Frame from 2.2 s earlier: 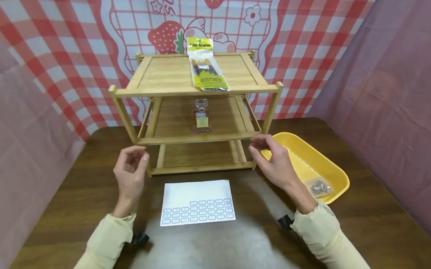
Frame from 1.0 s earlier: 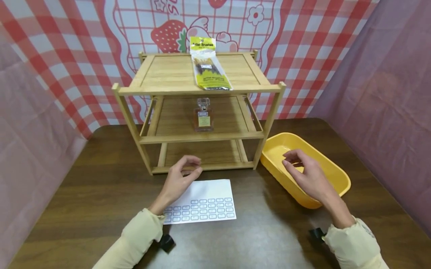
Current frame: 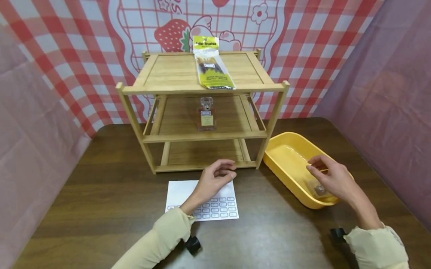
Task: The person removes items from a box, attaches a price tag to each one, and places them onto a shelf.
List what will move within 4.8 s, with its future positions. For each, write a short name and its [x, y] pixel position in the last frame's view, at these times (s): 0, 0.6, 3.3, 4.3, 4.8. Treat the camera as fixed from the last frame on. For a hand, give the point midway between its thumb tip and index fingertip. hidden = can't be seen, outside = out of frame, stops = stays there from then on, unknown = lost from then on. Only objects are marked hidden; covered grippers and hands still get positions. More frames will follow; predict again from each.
left hand: [238, 169] [252, 171] [284, 169] stops
right hand: [311, 166] [316, 169] [325, 183] [324, 181] unknown

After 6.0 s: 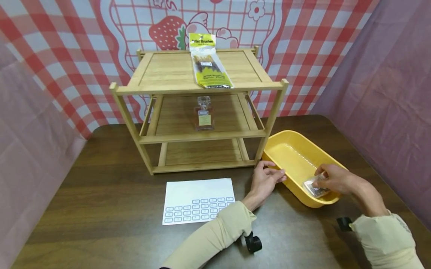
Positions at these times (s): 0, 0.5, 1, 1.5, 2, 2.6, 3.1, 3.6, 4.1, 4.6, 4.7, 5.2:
small clear plastic box of metal pins: [317, 187] [316, 186] [315, 184] [317, 177] [313, 173] [292, 179] [274, 187] [261, 194] [256, 195] stops
left hand: [284, 168] [285, 167] [284, 167] [284, 167] [277, 168] [257, 168] [237, 165] [217, 165] [205, 166] [196, 170] [194, 170] [189, 172]
right hand: [318, 181] [315, 180] [316, 176] [323, 168] [322, 166] [302, 172] [283, 180] [270, 185] [265, 186] [262, 186] stops

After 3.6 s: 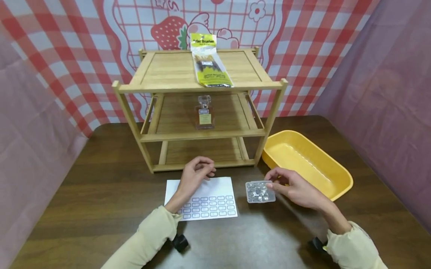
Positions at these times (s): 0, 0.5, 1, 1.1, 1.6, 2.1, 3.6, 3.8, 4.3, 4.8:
small clear plastic box of metal pins: [260, 192] [255, 193] [253, 193] [253, 192] [253, 191] [253, 191] [249, 194] stops
left hand: [217, 163] [205, 164] [196, 168] [194, 168] [190, 170] [189, 171] [177, 176] [178, 176] [177, 178] [177, 181]
right hand: [270, 183] [265, 185] [262, 185] [260, 184] [260, 183] [260, 183] [242, 178] [238, 178] [232, 178] [230, 180]

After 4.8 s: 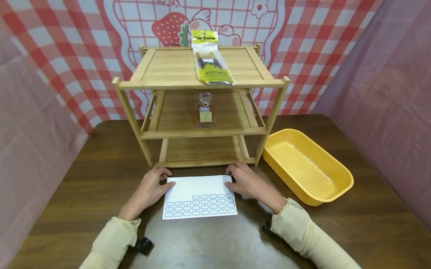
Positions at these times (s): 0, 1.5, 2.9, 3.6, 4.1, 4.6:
white sheet of blue-bordered labels: [200, 197] [200, 191] [203, 183] [205, 181] [205, 183] [201, 182]
small blue-bordered price tag sticker: [196, 197] [196, 192] [197, 185] stops
left hand: [177, 179] [176, 173] [179, 165] [193, 169] [195, 174] [195, 173]
right hand: [230, 178] [230, 172] [234, 165] [235, 163] [236, 163] [240, 160]

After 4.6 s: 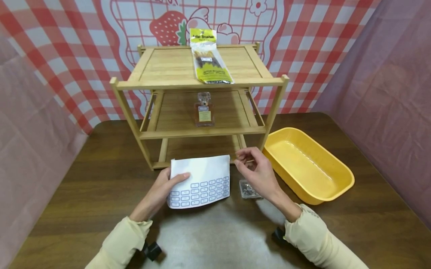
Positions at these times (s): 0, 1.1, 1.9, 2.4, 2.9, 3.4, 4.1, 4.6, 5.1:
small blue-bordered price tag sticker: [195, 185] [202, 185] [203, 187] [204, 188] [203, 185] [203, 186] [205, 181] [224, 165] [225, 169]
right hand: [239, 160] [210, 185] [210, 187] [212, 188] [210, 185] [210, 186] [215, 180] [232, 166] [233, 168]

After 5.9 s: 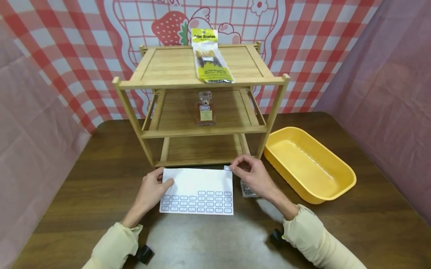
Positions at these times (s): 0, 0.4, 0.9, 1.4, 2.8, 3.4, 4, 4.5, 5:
small blue-bordered price tag sticker: [228, 168] [228, 169] [230, 169] [231, 169] [223, 176] [226, 178] [236, 179] [242, 182] [246, 183]
left hand: [176, 178] [175, 184] [175, 183] [174, 179] [224, 176] [227, 177] [237, 177] [242, 179] [246, 181]
right hand: [236, 168] [237, 168] [238, 169] [239, 168] [231, 175] [234, 176] [245, 176] [250, 179] [255, 181]

